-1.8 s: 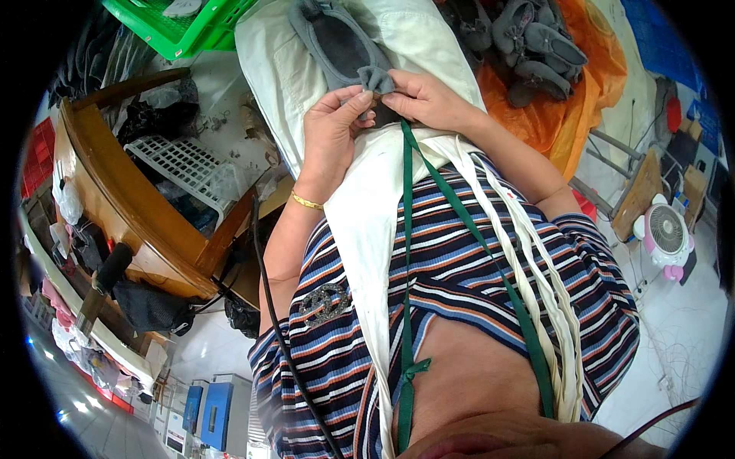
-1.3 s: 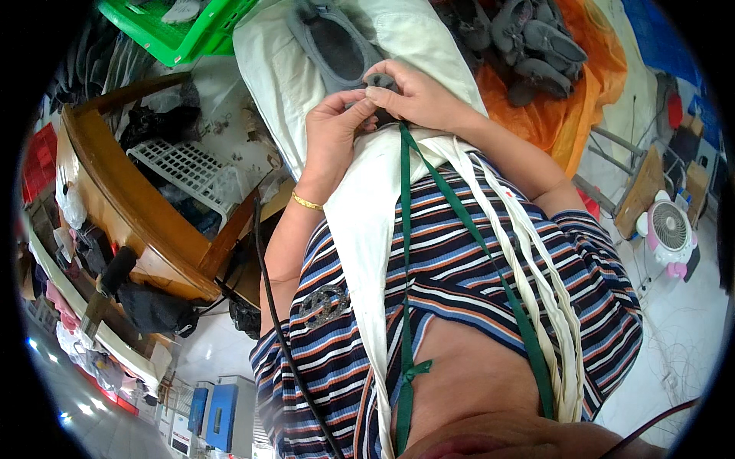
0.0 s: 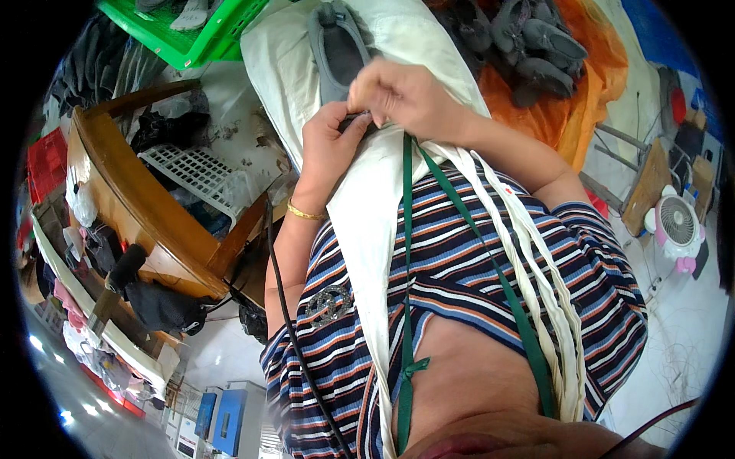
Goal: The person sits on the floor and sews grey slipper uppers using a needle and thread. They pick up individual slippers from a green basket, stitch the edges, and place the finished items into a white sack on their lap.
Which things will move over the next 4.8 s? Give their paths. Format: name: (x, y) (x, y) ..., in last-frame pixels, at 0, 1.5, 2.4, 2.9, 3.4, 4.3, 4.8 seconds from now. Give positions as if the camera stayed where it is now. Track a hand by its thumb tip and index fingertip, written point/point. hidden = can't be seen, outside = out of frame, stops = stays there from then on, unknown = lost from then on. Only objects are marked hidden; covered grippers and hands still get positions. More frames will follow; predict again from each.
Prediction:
sewing needle with thread: hidden (366, 98) (360, 100) (344, 98) (339, 54) (364, 107) (365, 111)
right hand: (366, 93)/(368, 101) (383, 95)/(375, 95) (370, 96)/(366, 95) (350, 96)/(349, 91) (336, 54)/(339, 64) (376, 105)/(372, 102) (382, 112)/(381, 111)

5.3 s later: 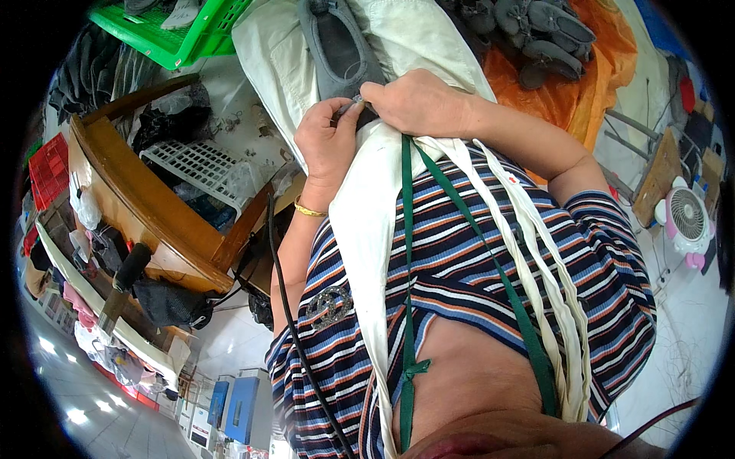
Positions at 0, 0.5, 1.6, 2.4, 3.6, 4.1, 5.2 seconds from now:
grey slipper with bow: (341, 57) (338, 57) (334, 65) (345, 57) (276, 58) (299, 88) (296, 98)
sewing needle with thread: (359, 101) (353, 99) (325, 38) hidden hidden outside (281, 68)
left hand: (356, 107)/(347, 105) (360, 112)/(353, 102) (359, 113)/(355, 102) (353, 100)/(345, 95) (169, 52)/(171, 38) (241, 55)/(244, 53) (275, 79)/(271, 74)
right hand: (384, 106)/(381, 100) (360, 94)/(365, 85) (328, 37)/(336, 58) outside outside outside (286, 69)/(290, 58)

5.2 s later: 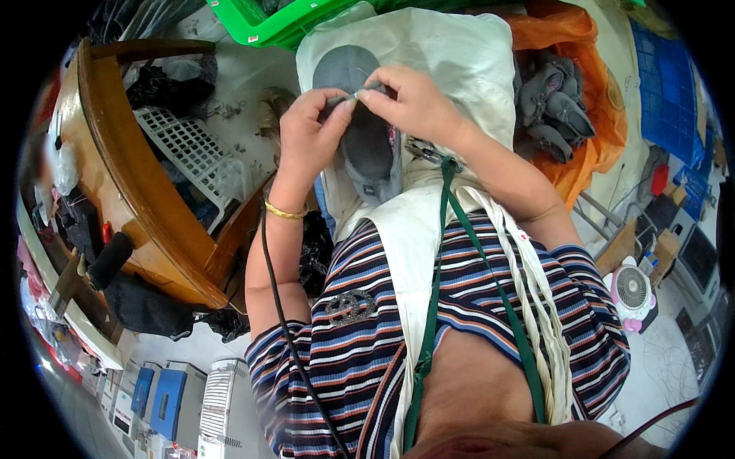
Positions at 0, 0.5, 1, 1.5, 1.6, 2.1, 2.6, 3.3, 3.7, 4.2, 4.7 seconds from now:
grey slipper with bow: (362, 132) (361, 124) (370, 128) (365, 127) (367, 126) (370, 127) (379, 123) (377, 150) (367, 119) (380, 123) (388, 103)
sewing needle with thread: (357, 94) (396, 93) (391, 79) (411, 130) (413, 128) (407, 104) (405, 117) (401, 134) (406, 127) (388, 174) (479, 91)
left hand: (348, 103)/(342, 96) (346, 75)/(340, 87) (352, 71)/(342, 83) (345, 77)/(338, 84) (346, 81)/(338, 77) (348, 87)/(345, 79) (325, 89)/(312, 95) (337, 128)/(315, 144) (356, 114)/(321, 139) (347, 96)/(310, 114) (337, 90)/(339, 88)
right hand: (364, 99)/(369, 88) (395, 97)/(412, 95) (406, 78)/(384, 86) (439, 117)/(425, 145) (442, 115)/(430, 148) (417, 104)/(411, 135) (402, 15)/(400, 44) (407, 133)/(399, 148) (414, 126)/(407, 144) (397, 208)/(394, 200) (480, 109)/(468, 91)

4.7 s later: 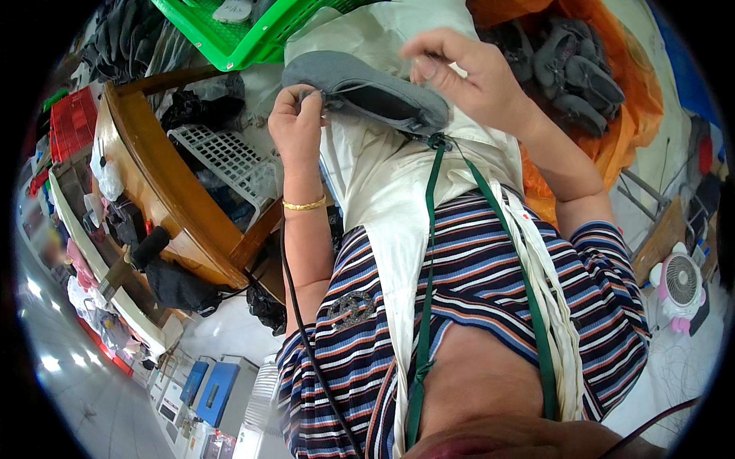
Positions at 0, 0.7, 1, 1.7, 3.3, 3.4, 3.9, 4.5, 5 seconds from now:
grey slipper with bow: (365, 94) (356, 102) (359, 101) (365, 106) (374, 111) (379, 115) (381, 98) (385, 96) (367, 105)
sewing needle with thread: (412, 60) (339, 86) (341, 85) (336, 89) (319, 80) (324, 74) (340, 51) (358, 28) (328, 6)
left hand: (314, 91)/(316, 90) (321, 89)/(321, 90) (322, 89)/(323, 89) (320, 95)/(324, 90) (328, 83)/(331, 82) (332, 82)/(331, 80) (333, 76)/(319, 76) (368, 80)/(335, 66) (326, 86)/(319, 64)
right hand: (417, 76)/(402, 63) (353, 84)/(350, 82) (357, 85)/(352, 80) (349, 88)/(346, 83) (319, 74)/(321, 71) (318, 92)/(319, 84) outside (377, 45)/(370, 41) (334, 9)/(336, 6)

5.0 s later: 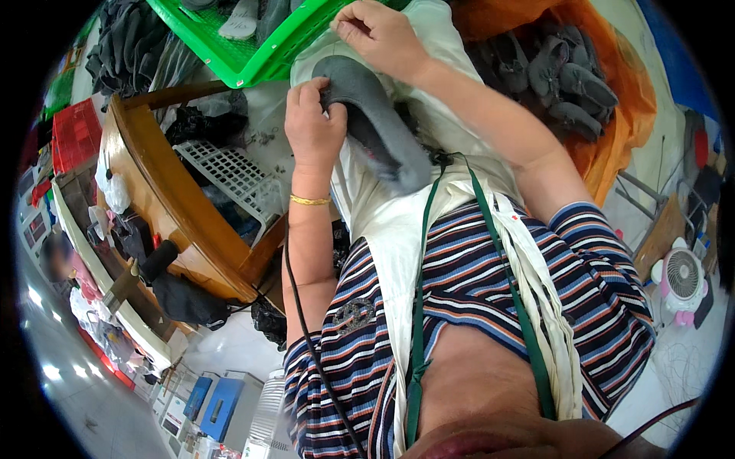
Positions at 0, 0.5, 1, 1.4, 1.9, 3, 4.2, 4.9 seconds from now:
grey slipper with bow: (371, 120) (363, 142) (383, 154) (400, 147) (397, 147) (396, 146) (408, 148) (402, 148)
sewing needle with thread: (334, 28) (360, 69) (387, 124) (435, 91) (454, 141) (487, 82) (506, 257) (406, 117)
left hand: (333, 103)/(326, 82) (339, 101)/(347, 81) (387, 113)/(395, 100) (389, 116)/(391, 100) (402, 125)/(398, 132) (381, 114)/(383, 119) (421, 127)/(407, 136) (399, 115)/(400, 119)
right hand: (339, 31)/(341, 28) (362, 64)/(369, 87) (393, 131)/(398, 149) (440, 92)/(436, 91) (452, 157)/(447, 151) (484, 87)/(480, 90) (502, 238)/(493, 230) (415, 118)/(417, 115)

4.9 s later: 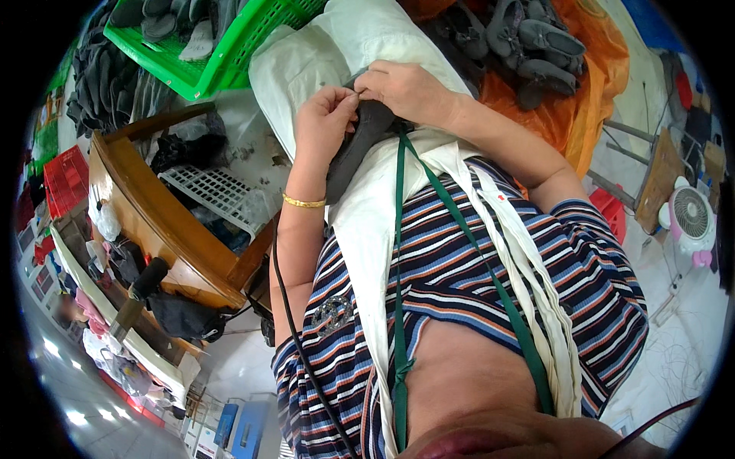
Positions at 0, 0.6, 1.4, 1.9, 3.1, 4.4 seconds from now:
grey slipper with bow: (361, 129) (368, 121) (357, 126) (357, 125) (366, 110) (370, 115)
sewing needle with thread: (357, 95) (449, 28) hidden hidden hidden hidden
small metal scissors: (401, 126) (401, 126) (401, 126) (423, 110) (401, 122) (408, 132)
left hand: (353, 97)/(355, 101) (358, 101)/(357, 99) (351, 83)/(348, 83) (348, 83)/(350, 85) (365, 113)/(360, 113) (355, 119)/(363, 111)
right hand: (367, 95)/(369, 91) (449, 31)/(446, 35) (445, 29)/(451, 22) (421, 114)/(419, 103) (385, 82)/(385, 83) (397, 74)/(393, 59)

